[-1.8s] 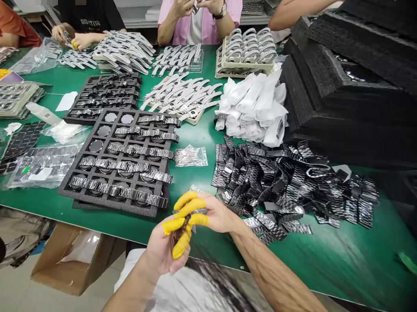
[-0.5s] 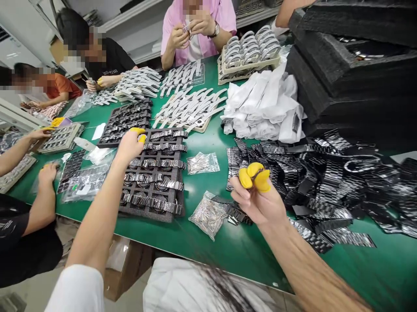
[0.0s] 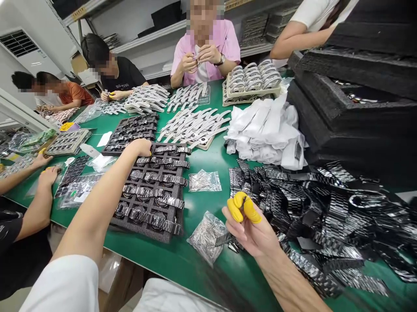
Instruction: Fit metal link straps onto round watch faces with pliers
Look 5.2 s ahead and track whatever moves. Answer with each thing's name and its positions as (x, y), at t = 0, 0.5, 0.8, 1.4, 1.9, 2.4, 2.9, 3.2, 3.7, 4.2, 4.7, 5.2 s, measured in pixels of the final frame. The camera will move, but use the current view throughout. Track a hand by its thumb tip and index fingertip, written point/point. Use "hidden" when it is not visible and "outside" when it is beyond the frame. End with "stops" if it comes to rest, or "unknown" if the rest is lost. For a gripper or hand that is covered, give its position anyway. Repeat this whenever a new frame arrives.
round black watch face: (162, 148) (172, 145) (215, 184) (222, 190) (223, 188) (221, 190) (219, 188) (191, 162) (190, 169) (191, 171) (219, 195) (218, 194)
black metal link strap: (242, 208) (231, 207) (229, 203) (227, 199) (228, 200) (227, 211) (226, 219) (199, 193) (198, 185) (198, 188) (234, 204) (232, 197)
left hand: (152, 153)/(151, 150) (176, 149)/(172, 146) (224, 189)/(219, 184) (214, 193)/(236, 191) (210, 193)/(237, 189) (223, 203)/(237, 196) (219, 191)/(220, 185) (199, 163)/(190, 161) (206, 171)/(203, 173) (207, 174)/(207, 174) (220, 203)/(232, 188) (219, 203)/(230, 187)
right hand: (245, 197)/(240, 210) (232, 201)/(227, 210) (229, 197)/(224, 204) (224, 199)/(219, 208) (233, 195)/(226, 205) (229, 195)/(222, 203) (237, 195)/(221, 196) (207, 206)/(204, 208) (218, 204)/(220, 202) (223, 215)/(220, 222) (242, 199)/(245, 201) (234, 199)/(233, 199)

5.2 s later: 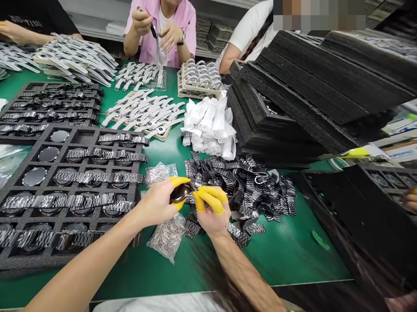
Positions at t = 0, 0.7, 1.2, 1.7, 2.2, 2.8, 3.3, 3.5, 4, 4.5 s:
black metal link strap: (192, 192) (190, 198) (189, 199) (186, 196) (185, 197) (189, 205) (189, 206) (189, 206) (192, 201) (192, 194)
left hand: (180, 200)/(189, 182) (189, 208)/(193, 199) (190, 204)/(190, 197) (168, 192)/(192, 185) (168, 194)/(191, 186) (183, 199)/(195, 193) (184, 200)/(197, 192) (183, 202)/(195, 194) (185, 187)/(181, 180) (184, 198)/(186, 189)
right hand: (195, 194)/(194, 195) (191, 199)/(186, 191) (191, 194)/(190, 191) (183, 202)/(177, 207) (186, 198)/(180, 205) (188, 194)/(185, 204) (192, 195)/(185, 203) (189, 195)/(184, 202) (193, 196)/(185, 198) (191, 190)/(191, 177)

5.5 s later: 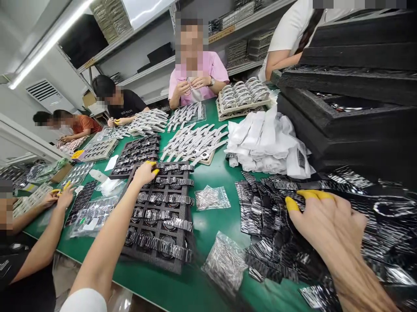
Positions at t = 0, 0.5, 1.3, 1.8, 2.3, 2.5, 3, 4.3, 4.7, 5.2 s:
round black watch face: (132, 195) (132, 195) (132, 195) (132, 195) (132, 195) (132, 195) (132, 195) (129, 197) (163, 177) (240, 204)
black metal link strap: (166, 167) (164, 168) (158, 168) stops
black metal link strap: hidden (323, 197) (249, 218) (215, 198) (230, 192) (241, 203) (243, 207) (281, 224) (255, 230) (247, 215)
left hand: (156, 169)/(155, 163) (157, 169)/(158, 162) (259, 228)/(254, 239) (214, 180)/(231, 190) (228, 192)/(230, 189) (238, 207)/(240, 197) (243, 213)/(244, 202) (131, 198)/(131, 196) (171, 175)/(167, 173) (224, 211)/(249, 200)
right hand: (295, 195)/(301, 194) (310, 190)/(317, 190) (262, 211)/(252, 201) (226, 243)/(229, 251) (233, 221)/(239, 227) (249, 207)/(252, 209) (251, 202)/(253, 201) (275, 208)/(275, 226) (248, 215)/(249, 229) (240, 213)/(238, 224)

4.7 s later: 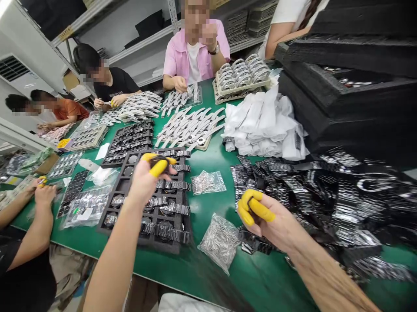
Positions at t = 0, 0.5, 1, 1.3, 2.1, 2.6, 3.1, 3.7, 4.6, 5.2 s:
round black watch face: (158, 163) (238, 187) (235, 185) (239, 185) (235, 187) (235, 191) (196, 168) (227, 186) (234, 192) (232, 186)
black metal link strap: (252, 211) (244, 197) (247, 200) (251, 210) (252, 214) (243, 209) (208, 183) (239, 197) (247, 194) (236, 195)
left hand: (166, 161)/(162, 160) (220, 195)/(245, 182) (227, 193)/(253, 182) (241, 198)/(254, 187) (237, 190)/(240, 183) (240, 198)/(240, 191) (212, 163)/(212, 169) (225, 194)/(232, 176) (248, 203)/(252, 194) (218, 190)/(244, 180)
right hand: (246, 197)/(245, 210) (237, 195)/(234, 206) (246, 190)/(241, 201) (245, 190)/(240, 200) (256, 189)/(239, 193) (245, 190)/(242, 192) (229, 222)/(228, 223) (231, 200)/(236, 199) (250, 191)/(249, 184) (241, 196)/(233, 204)

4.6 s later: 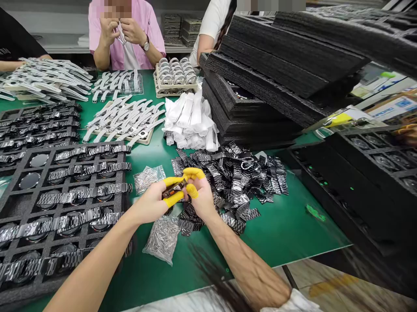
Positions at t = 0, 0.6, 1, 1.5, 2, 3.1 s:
round black watch face: (173, 190) (171, 184) (172, 184) (171, 184) (172, 186) (170, 174)
black metal link strap: (184, 188) (175, 191) (176, 191) (178, 196) (180, 197) (185, 184)
left hand: (184, 196)/(187, 187) (160, 188)/(181, 175) (160, 191)/(182, 177) (175, 192)/(185, 180) (177, 193)/(186, 184) (165, 174)/(166, 156)
right hand: (185, 186)/(185, 178) (179, 193)/(173, 200) (173, 192)/(176, 203) (179, 186)/(179, 194) (179, 188)/(178, 196) (179, 187)/(178, 182)

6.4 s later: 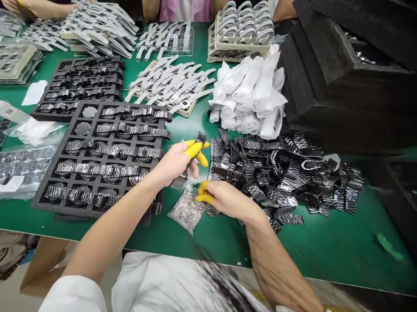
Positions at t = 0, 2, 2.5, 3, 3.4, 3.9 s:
round black watch face: (82, 128) (81, 129) (75, 102) (222, 151) (233, 158) (230, 159)
black metal link strap: (191, 160) (221, 184) (235, 177) (225, 176) (222, 171) (221, 170)
left hand: (202, 145)/(207, 151) (89, 137)/(87, 132) (92, 112)/(86, 108) (216, 157)/(218, 149) (201, 166)/(231, 158) (200, 166)/(224, 157)
right hand: (201, 194)/(205, 198) (246, 163)/(235, 166) (240, 167)/(227, 174) (230, 166)/(216, 169) (215, 173)/(208, 182) (219, 171)/(211, 180)

